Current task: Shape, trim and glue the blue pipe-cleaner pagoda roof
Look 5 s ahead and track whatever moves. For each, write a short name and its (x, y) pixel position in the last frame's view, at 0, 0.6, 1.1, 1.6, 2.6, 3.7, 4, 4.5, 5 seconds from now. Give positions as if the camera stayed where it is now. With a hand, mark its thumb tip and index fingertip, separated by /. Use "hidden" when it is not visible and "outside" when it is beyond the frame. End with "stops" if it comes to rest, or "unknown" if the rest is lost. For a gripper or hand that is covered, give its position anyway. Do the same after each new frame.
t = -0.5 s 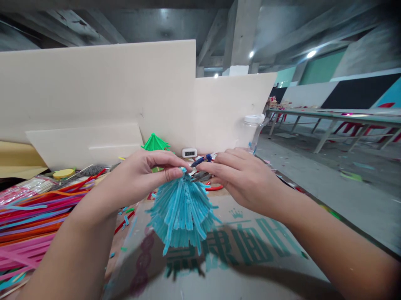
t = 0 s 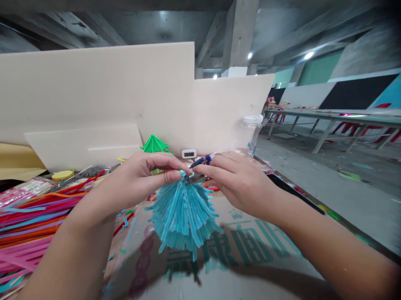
small metal snips: (197, 178) (201, 177) (198, 186) (198, 186) (200, 187) (198, 190) stops
left hand: (184, 176)/(191, 174) (182, 173)/(187, 173) (181, 172)/(186, 172) stops
right hand: (209, 177)/(196, 171) (214, 178)/(199, 169) (207, 188)/(197, 180) (208, 186)/(197, 178) (212, 186)/(200, 180) (208, 190)/(197, 182) (210, 186)/(195, 183) (208, 189)/(198, 181) (208, 191)/(197, 183)

